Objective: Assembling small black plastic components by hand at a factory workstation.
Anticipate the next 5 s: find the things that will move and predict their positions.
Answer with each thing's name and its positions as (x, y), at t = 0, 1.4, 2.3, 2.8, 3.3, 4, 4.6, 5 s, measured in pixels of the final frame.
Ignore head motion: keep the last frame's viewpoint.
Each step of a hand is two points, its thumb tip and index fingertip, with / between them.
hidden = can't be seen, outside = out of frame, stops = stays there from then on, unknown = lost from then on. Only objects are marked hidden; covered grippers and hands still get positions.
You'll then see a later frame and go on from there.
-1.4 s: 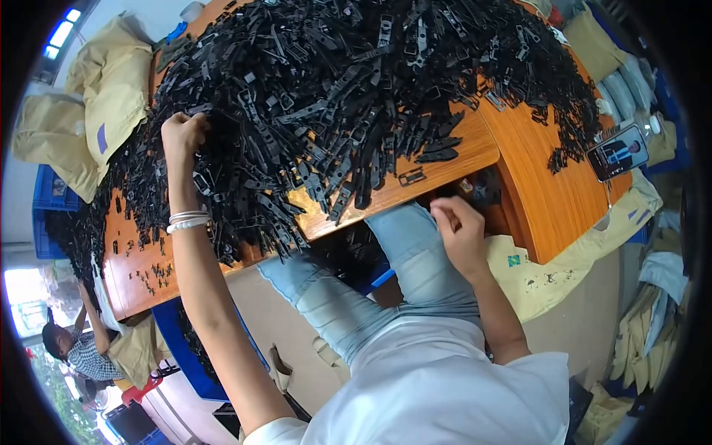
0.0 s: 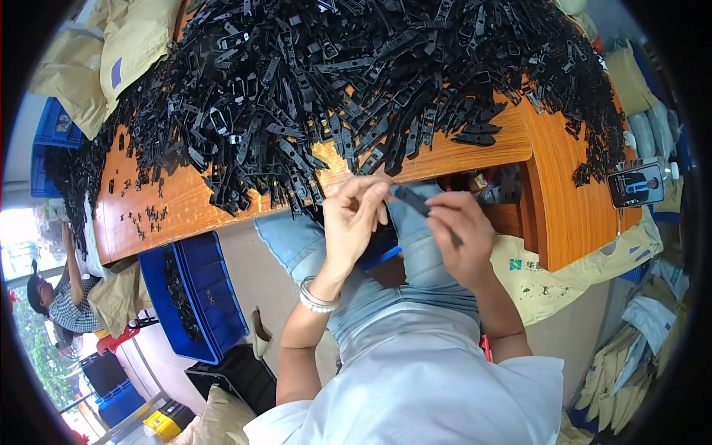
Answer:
black plastic buckle: (412, 200) (405, 194) (419, 197) (415, 191) (388, 205) (387, 222) hidden hidden
black plastic clip arm: hidden hidden hidden (255, 73) (380, 184) hidden hidden hidden
left hand: (388, 187)/(393, 181) (376, 179)/(396, 178) (254, 54)/(248, 58) (228, 63)/(232, 82) (388, 215)/(381, 175) (382, 229)/(377, 199) (266, 78)/(257, 78) (291, 102)/(285, 93)
right hand: (427, 222)/(430, 213) (424, 197)/(420, 198) (442, 195)/(433, 182) (436, 192)/(428, 180) (403, 213)/(401, 192) (415, 226)/(405, 206) (419, 224)/(415, 220) (539, 111)/(541, 111)

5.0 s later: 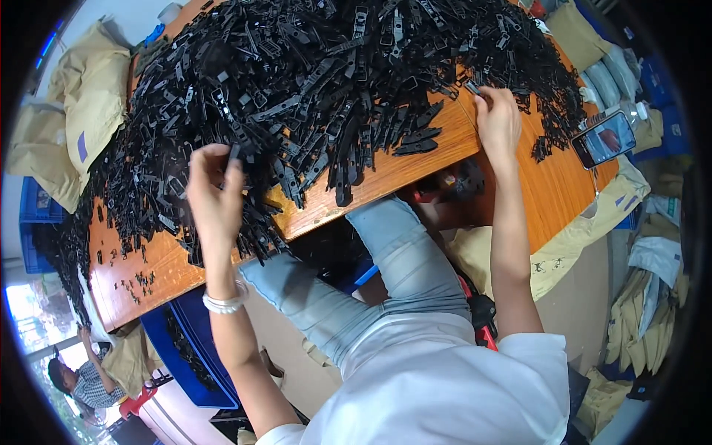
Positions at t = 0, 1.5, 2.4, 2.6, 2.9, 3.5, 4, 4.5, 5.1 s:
black plastic buckle: (231, 158) (392, 192) (345, 209) (365, 198) (372, 211) (333, 234) (345, 239) (351, 254) hidden
black plastic clip arm: hidden (289, 185) (329, 210) hidden hidden hidden hidden hidden hidden
black plastic clip arm: hidden hidden hidden hidden hidden (329, 201) (335, 223) hidden hidden
left hand: (234, 159)/(227, 151) (297, 171)/(289, 167) (334, 204)/(341, 204) (213, 139)/(220, 126) (211, 137)/(219, 119) (314, 211)/(327, 200) (345, 254)/(336, 215) (274, 210)/(267, 198) (187, 180)/(182, 185)
right hand: (483, 97)/(485, 96) (405, 204)/(401, 192) (368, 208)/(362, 192) (385, 198)/(378, 186) (391, 209)/(383, 196) (353, 231)/(345, 209) (357, 238)/(350, 212) (370, 240)/(356, 228) (461, 146)/(457, 142)

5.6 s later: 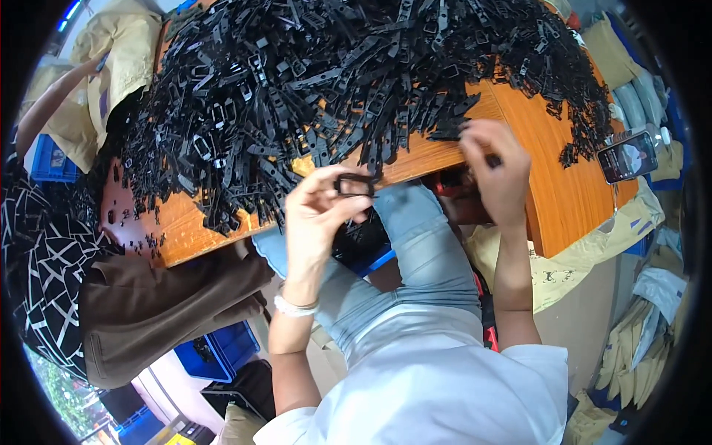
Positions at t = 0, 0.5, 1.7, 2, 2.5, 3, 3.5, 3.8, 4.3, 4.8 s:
black plastic buckle: (354, 186) (376, 201) (321, 209) (316, 214) (329, 204) (363, 205) (367, 191) (349, 209) (355, 213) (350, 215)
black plastic clip arm: hidden hidden (284, 219) (299, 217) hidden hidden hidden hidden hidden hidden
black plastic clip arm: hidden hidden hidden hidden hidden hidden (259, 121) (343, 189) hidden hidden
left hand: (362, 203)/(351, 168) (386, 221)/(377, 183) (286, 227)/(286, 219) (310, 230)/(312, 224) (316, 195)/(323, 195) (258, 87)/(246, 95) (251, 136)/(248, 129) (313, 227)/(329, 179) (348, 233)/(344, 182) (355, 236)/(342, 179)
right hand: (473, 141)/(473, 135) (405, 215)/(398, 206) (341, 205)/(333, 206) (337, 213)/(332, 214) (351, 204)/(345, 187) (383, 205)/(376, 195) (386, 193)/(379, 181) (373, 204)/(366, 184) (370, 215)/(362, 177) (375, 214)/(367, 186)

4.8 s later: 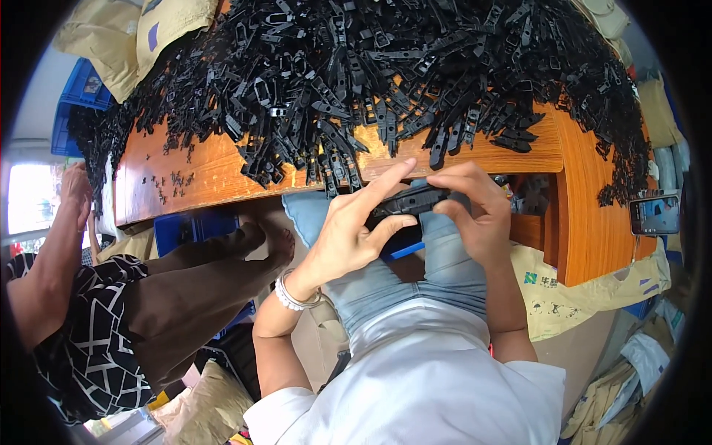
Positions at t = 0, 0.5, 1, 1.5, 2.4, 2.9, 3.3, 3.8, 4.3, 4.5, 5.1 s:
black plastic buckle: (412, 201) (409, 225) hidden hidden hidden hidden hidden hidden hidden hidden hidden
black plastic buckle: hidden hidden hidden (319, 97) (450, 186) (470, 183) (434, 183) (400, 169) (407, 173) (434, 167) (444, 179)
black plastic clip arm: hidden hidden hidden hidden hidden hidden (339, 140) (385, 164) hidden hidden hidden
left hand: (411, 222)/(415, 165) (354, 158)/(351, 150) (255, 83)/(246, 86) (328, 102)/(321, 100) (442, 203)/(448, 170) (336, 157)/(339, 139) (321, 137)/(325, 126) (366, 161)/(381, 166) (423, 183)/(417, 186) (437, 154)/(430, 162) outside
right hand: (435, 206)/(435, 177) (427, 227)/(415, 211) (524, 159)/(519, 154) (561, 116)/(565, 108) (461, 203)/(461, 189) (476, 197)/(475, 191) (449, 192)/(446, 185) (414, 183)/(417, 174) (422, 190)/(422, 162) (445, 180)/(442, 159) (457, 194)/(453, 172)

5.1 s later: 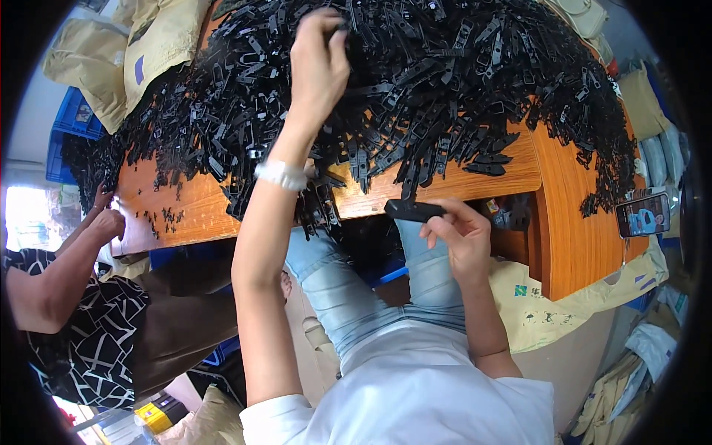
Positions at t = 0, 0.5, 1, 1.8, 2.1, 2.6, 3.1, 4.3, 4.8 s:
black plastic buckle: (415, 211) (401, 227) (392, 244) hidden hidden hidden hidden hidden hidden
black plastic clip arm: (340, 31) (400, 204) hidden hidden hidden hidden hidden hidden hidden
black plastic buckle: hidden hidden hidden hidden (263, 108) (345, 181) (419, 232) (414, 248) (417, 243)
left hand: (341, 30)/(343, 23) (404, 239)/(398, 198) (393, 262)/(387, 226) (265, 111)/(270, 103) (270, 105)/(266, 100) (353, 198)/(349, 158) (415, 249)/(417, 214) (392, 238)/(409, 222) (295, 223)/(296, 209)
right hand: (428, 225)/(424, 203) (419, 234)/(419, 212) (405, 253)/(404, 221) (456, 220)/(448, 213) (551, 131)/(552, 126) (557, 123)/(561, 124) (442, 229)/(443, 221) (420, 266)/(421, 254) (433, 248)/(435, 240)

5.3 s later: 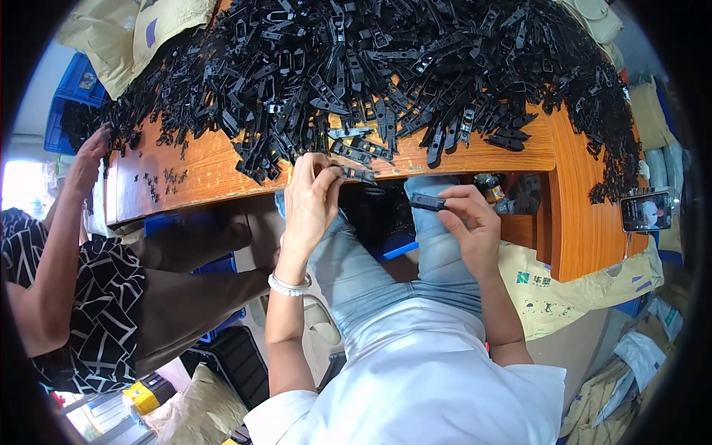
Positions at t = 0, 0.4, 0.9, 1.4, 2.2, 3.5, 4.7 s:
black plastic buckle: (428, 202) (407, 200) (401, 208) (422, 204) (418, 216) (426, 207) hidden
black plastic clip arm: (355, 174) (387, 199) hidden hidden hidden hidden hidden
left hand: (339, 179)/(337, 172) (373, 195)/(383, 195) (410, 213)/(403, 214) (365, 62)/(363, 61) (410, 91)/(409, 87) (424, 215)/(427, 179) (274, 89)/(267, 91)
right hand: (441, 213)/(442, 206) (422, 211)/(426, 204) (417, 218)/(418, 200) (442, 213)/(438, 200) (435, 220)/(431, 211) (443, 219)/(444, 201) (430, 228)/(423, 215)

